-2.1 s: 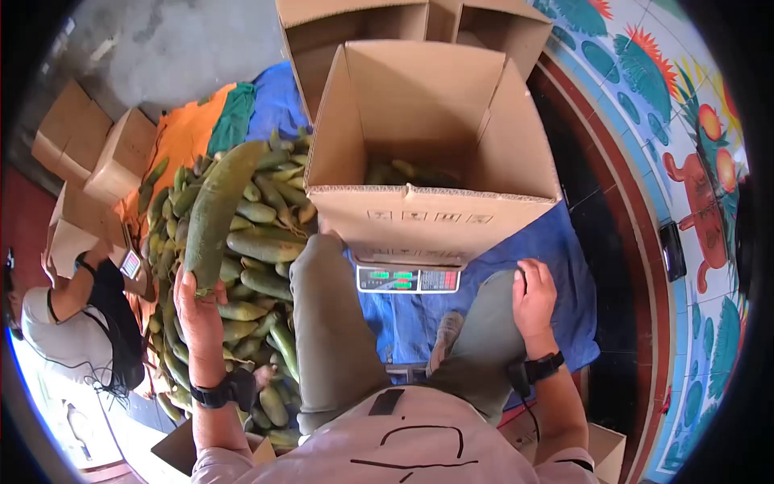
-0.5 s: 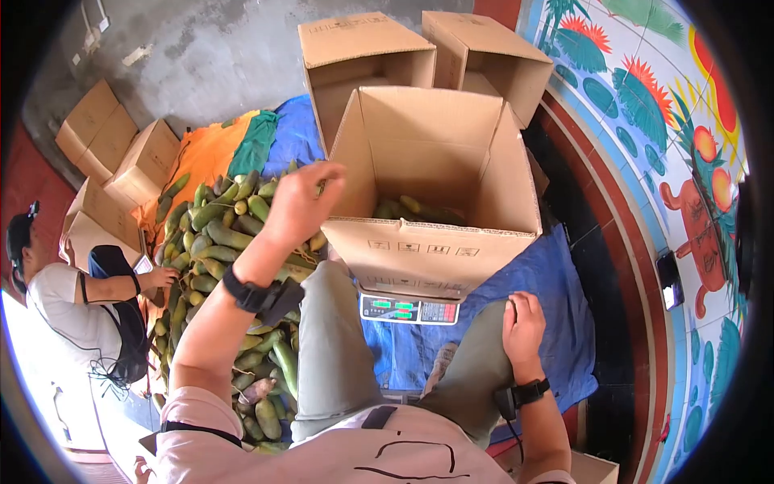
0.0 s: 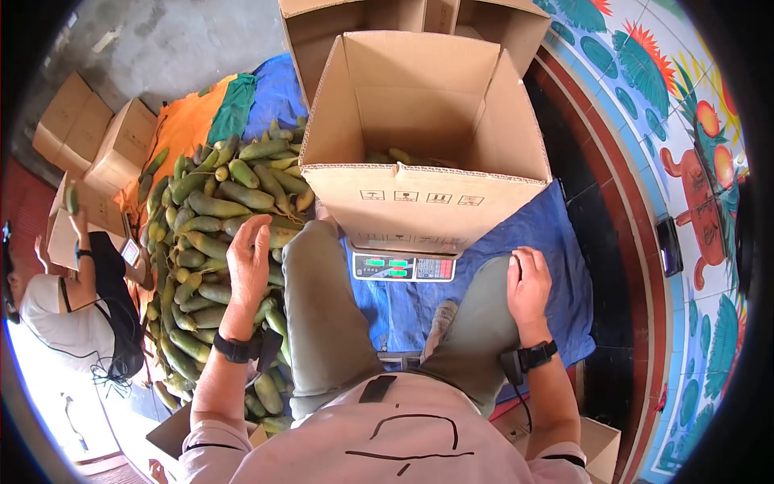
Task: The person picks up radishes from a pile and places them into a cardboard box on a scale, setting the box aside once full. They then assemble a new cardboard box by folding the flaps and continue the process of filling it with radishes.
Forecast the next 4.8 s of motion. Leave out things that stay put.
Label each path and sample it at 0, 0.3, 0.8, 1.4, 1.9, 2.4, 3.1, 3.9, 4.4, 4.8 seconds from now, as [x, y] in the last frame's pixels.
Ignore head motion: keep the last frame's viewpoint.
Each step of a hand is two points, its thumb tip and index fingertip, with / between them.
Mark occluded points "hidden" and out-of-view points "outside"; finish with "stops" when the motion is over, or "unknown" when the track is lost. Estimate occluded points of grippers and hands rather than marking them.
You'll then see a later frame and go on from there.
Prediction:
left hand: [268, 227]/[268, 219] [264, 247]/[262, 237] [266, 255]/[264, 244] [320, 262]/[294, 229] [321, 263]/[298, 230] [318, 262]/[297, 230] [288, 258]/[264, 231] [278, 292]/[263, 277] [303, 298]/[295, 286] [316, 279]/[318, 269]

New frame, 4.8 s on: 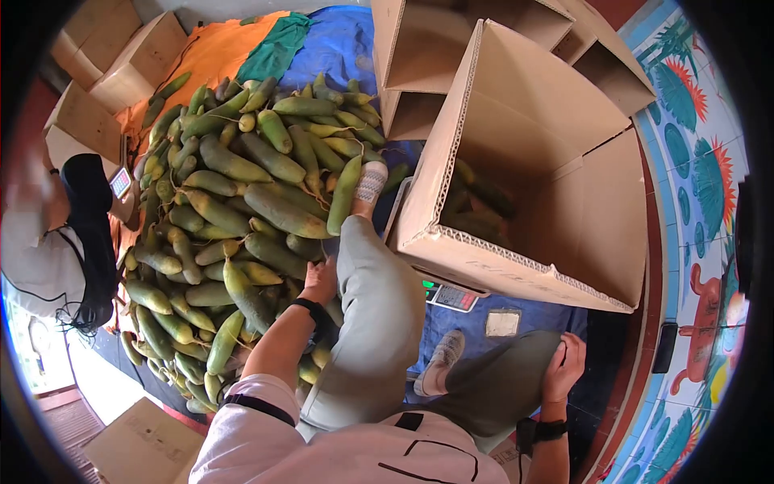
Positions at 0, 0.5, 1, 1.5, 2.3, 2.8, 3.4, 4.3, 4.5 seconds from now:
slender green radish with curved tip: [345, 195] [345, 195] [341, 191] [282, 191] [590, 250] [548, 246] hidden hidden hidden
left hand: [330, 277]/[334, 265] [333, 232]/[331, 220] [326, 220]/[321, 195] [229, 216]/[233, 196] [573, 193]/[562, 158] [554, 213]/[558, 184] [379, 257]/[389, 241] [321, 300]/[315, 287] [331, 293]/[326, 280]

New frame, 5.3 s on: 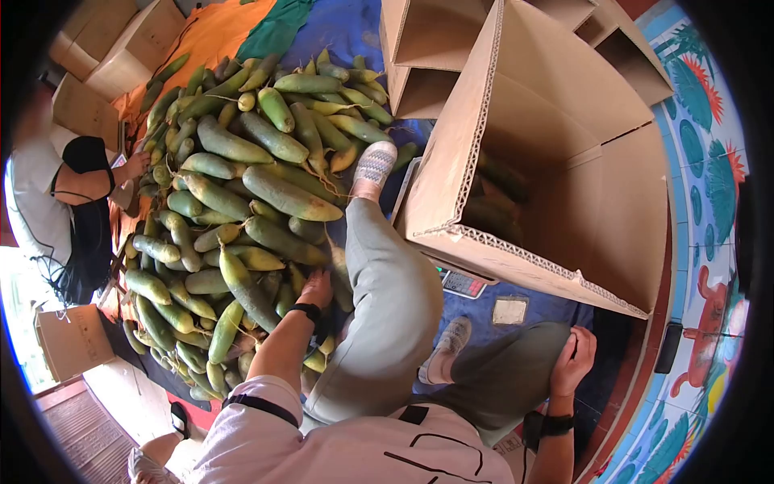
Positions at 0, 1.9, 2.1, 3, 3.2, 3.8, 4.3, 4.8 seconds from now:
short plump green radish: hidden hidden hidden [309, 298] [302, 291] [309, 337] [492, 423] [554, 409]
left hand: [326, 283]/[327, 273] [322, 318]/[319, 319] [317, 323]/[315, 322] [293, 300]/[293, 306] [281, 291]/[281, 301] [211, 355]/[212, 379] [437, 416]/[414, 434] [449, 391]/[443, 401]
right hand: [575, 338]/[575, 330] [577, 346]/[578, 342] [577, 346]/[578, 343] [579, 350]/[580, 348] [578, 350]/[580, 349] [578, 350]/[579, 347] [512, 434]/[539, 402] [561, 431]/[595, 399]

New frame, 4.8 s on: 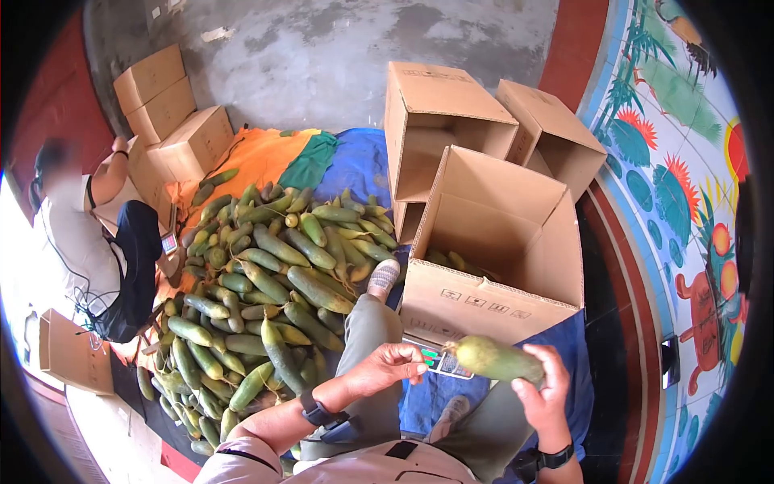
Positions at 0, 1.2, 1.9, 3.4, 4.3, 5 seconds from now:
left hand: [424, 363]/[423, 376] [429, 359]/[438, 366] [408, 385]/[418, 391] [381, 378]/[395, 381] [308, 329]/[320, 330] [356, 374]/[353, 363]
right hand: [513, 380]/[529, 349] [549, 276]/[547, 271] [529, 383]/[531, 373] [528, 353]/[530, 350] [546, 371]/[551, 369] [547, 364]/[551, 364]

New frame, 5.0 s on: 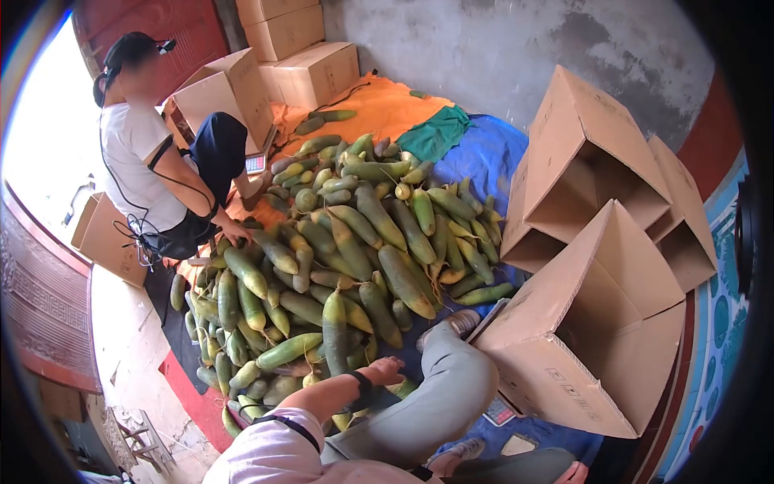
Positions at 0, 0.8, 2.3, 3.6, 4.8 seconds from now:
green radish with pale scarred end and long root: [403, 387] [404, 390] [449, 401] [666, 422] [331, 336]
left hand: [401, 379]/[403, 366] [386, 387]/[382, 384] [324, 417]/[302, 433] [471, 415]/[490, 385] [298, 361]/[301, 363]
right hand: [576, 463]/[578, 463] [574, 455]/[574, 457] outside/[596, 458] unknown

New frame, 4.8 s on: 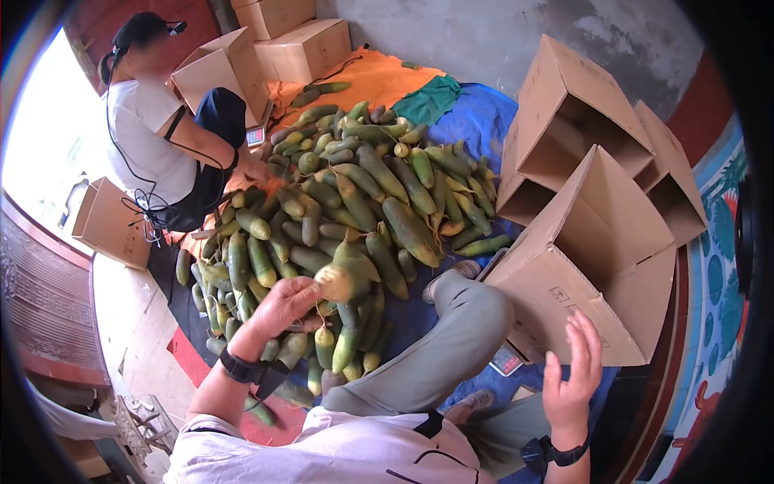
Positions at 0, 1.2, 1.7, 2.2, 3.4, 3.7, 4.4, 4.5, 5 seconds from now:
green radish with pale scarred end and long root: [346, 272] [291, 262] stops
green radish with yellowish end: hidden hidden hidden hidden [532, 389] [570, 400] [621, 324] hidden hidden
left hand: [318, 293]/[320, 297] [274, 229]/[267, 216] [327, 240]/[332, 223] [331, 237]/[330, 232] [525, 359]/[527, 358] [542, 348]/[548, 345] [503, 327]/[508, 291] [496, 327]/[499, 290] [455, 339]/[467, 291]
right hand: [554, 354]/[569, 326] [567, 385]/[572, 371] [567, 391]/[573, 379] [566, 388]/[572, 379] [541, 423]/[564, 406] [607, 417]/[604, 415] [638, 316]/[636, 326] [639, 311]/[635, 322] [619, 392]/[623, 385]

